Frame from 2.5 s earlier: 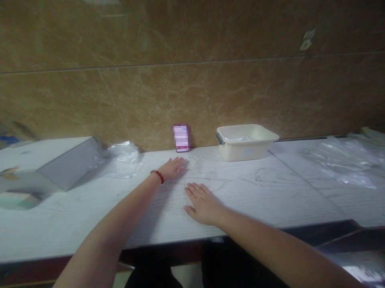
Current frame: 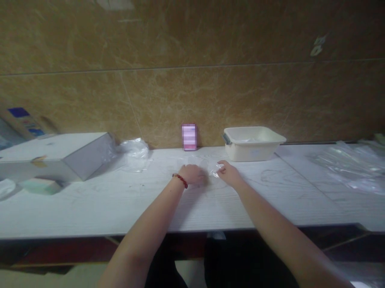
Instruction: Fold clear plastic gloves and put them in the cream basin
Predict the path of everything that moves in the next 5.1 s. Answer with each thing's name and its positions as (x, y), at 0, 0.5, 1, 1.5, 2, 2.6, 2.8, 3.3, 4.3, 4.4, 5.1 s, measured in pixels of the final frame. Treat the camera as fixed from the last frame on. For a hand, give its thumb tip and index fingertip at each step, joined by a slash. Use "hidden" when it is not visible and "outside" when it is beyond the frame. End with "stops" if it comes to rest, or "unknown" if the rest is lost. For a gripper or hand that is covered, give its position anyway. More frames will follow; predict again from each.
left hand: (205, 178)/(202, 174) (205, 169)/(205, 167) (206, 166)/(206, 168) (203, 165)/(204, 173) (200, 176)/(199, 172) (195, 175)/(195, 170) (194, 175)/(195, 170) (196, 173)/(198, 169) (194, 187)/(202, 180) (192, 186)/(199, 180) (164, 165)/(162, 165)
right hand: (219, 172)/(217, 164) (217, 172)/(216, 163) (211, 176)/(208, 167) (208, 178)/(204, 169) (213, 175)/(210, 173) (211, 183)/(207, 177) (211, 183)/(207, 176) (212, 185)/(208, 176) (212, 186)/(207, 176) (212, 186)/(208, 176) (211, 183)/(208, 175)

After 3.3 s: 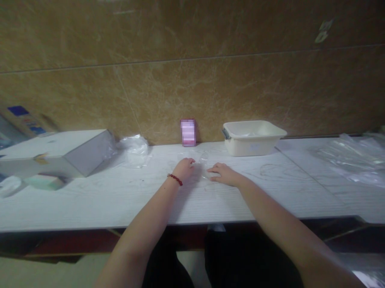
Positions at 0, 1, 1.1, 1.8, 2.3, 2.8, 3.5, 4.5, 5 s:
left hand: (195, 169)/(197, 164) (193, 181)/(201, 175) (191, 180)/(198, 175) (164, 161)/(161, 161) (171, 162)/(169, 162) (175, 160)/(173, 155) (175, 163)/(170, 150) (177, 167)/(178, 165) (179, 171)/(181, 166)
right hand: (211, 179)/(207, 171) (211, 181)/(207, 171) (211, 181)/(207, 171) (210, 177)/(207, 170) (210, 175)/(208, 170) (196, 164)/(193, 162) (177, 157)/(172, 149) (190, 164)/(188, 165) (193, 166)/(191, 167)

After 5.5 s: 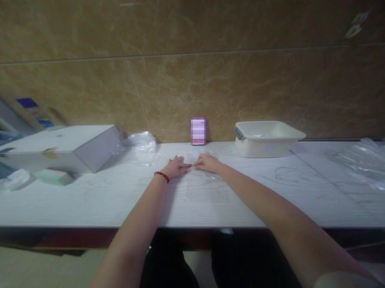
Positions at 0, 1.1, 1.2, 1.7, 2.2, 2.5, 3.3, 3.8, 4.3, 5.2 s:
clear plastic glove: (203, 174) (203, 173) (203, 174) (203, 175) (204, 177) (204, 177) (209, 170) stops
left hand: (189, 171)/(191, 166) (199, 177)/(202, 168) (202, 179)/(205, 171) (201, 178)/(205, 173) (202, 176)/(205, 170) (201, 174)/(206, 168) (203, 173)/(204, 173) (200, 170)/(204, 171) (199, 166)/(202, 167) (196, 165)/(194, 168)
right hand: (195, 168)/(194, 165) (213, 190)/(207, 177) (213, 190)/(207, 177) (222, 205)/(216, 201) (221, 198)/(218, 201) (221, 192)/(217, 193) (222, 185)/(218, 167) (220, 178)/(217, 177) (219, 177)/(216, 178) (222, 171)/(222, 172)

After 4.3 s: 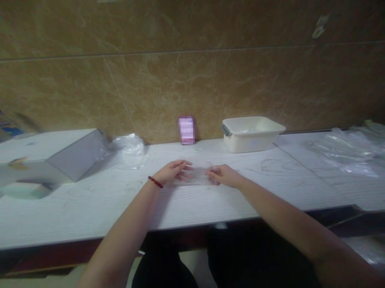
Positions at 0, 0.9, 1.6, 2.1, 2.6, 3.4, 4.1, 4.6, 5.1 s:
left hand: (187, 165)/(191, 166) (185, 164)/(183, 167) (181, 165)/(179, 167) (182, 162)/(181, 163) (182, 160)/(182, 161) (193, 169)/(195, 163) (192, 167)/(185, 161) (197, 174)/(195, 166) (201, 178)/(201, 169)
right hand: (208, 174)/(206, 175) (211, 168)/(212, 169) (211, 166)/(213, 167) (210, 165)/(213, 166) (209, 164)/(209, 163) (208, 164)/(210, 159) (208, 164)/(209, 160) (208, 165)/(210, 159) (212, 164)/(210, 163)

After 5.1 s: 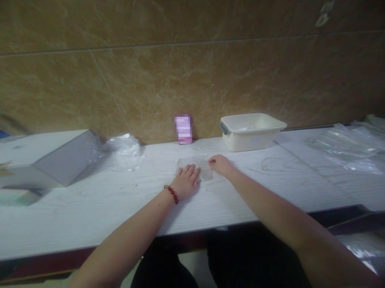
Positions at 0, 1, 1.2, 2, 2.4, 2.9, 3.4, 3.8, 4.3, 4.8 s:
left hand: (199, 180)/(199, 169) (195, 178)/(195, 168) (191, 174)/(190, 165) (182, 165)/(179, 156) (203, 172)/(199, 159) (196, 174)/(192, 161) (189, 182)/(188, 161) (182, 185)/(181, 161) (178, 182)/(175, 161) (197, 184)/(201, 177)
right hand: (210, 164)/(208, 163) (193, 165)/(192, 159) (193, 168)/(192, 160) (189, 174)/(192, 160) (193, 176)/(190, 161) (192, 174)/(192, 160) (190, 176)/(192, 160) (199, 179)/(195, 160) (211, 179)/(203, 163) (212, 181)/(210, 180)

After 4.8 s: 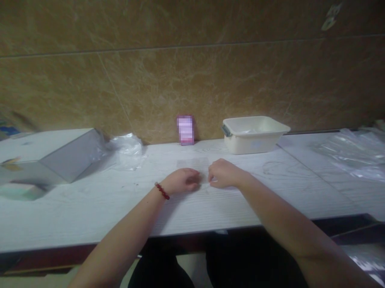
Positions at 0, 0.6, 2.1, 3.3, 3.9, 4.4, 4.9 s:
clear plastic glove: (198, 171) (198, 171) (193, 171) (197, 171) (195, 170) (197, 162) (191, 160)
left hand: (198, 186)/(201, 178) (200, 188)/(201, 179) (186, 166)/(189, 163) (177, 156)/(187, 156) (186, 164)/(184, 153) (187, 166)/(188, 157) (183, 165)/(183, 152)
right hand: (212, 183)/(210, 182) (211, 180)/(211, 182) (200, 168)/(196, 164) (205, 165)/(208, 166) (208, 166)/(205, 169) (208, 158)/(208, 151) (204, 159)/(204, 160)

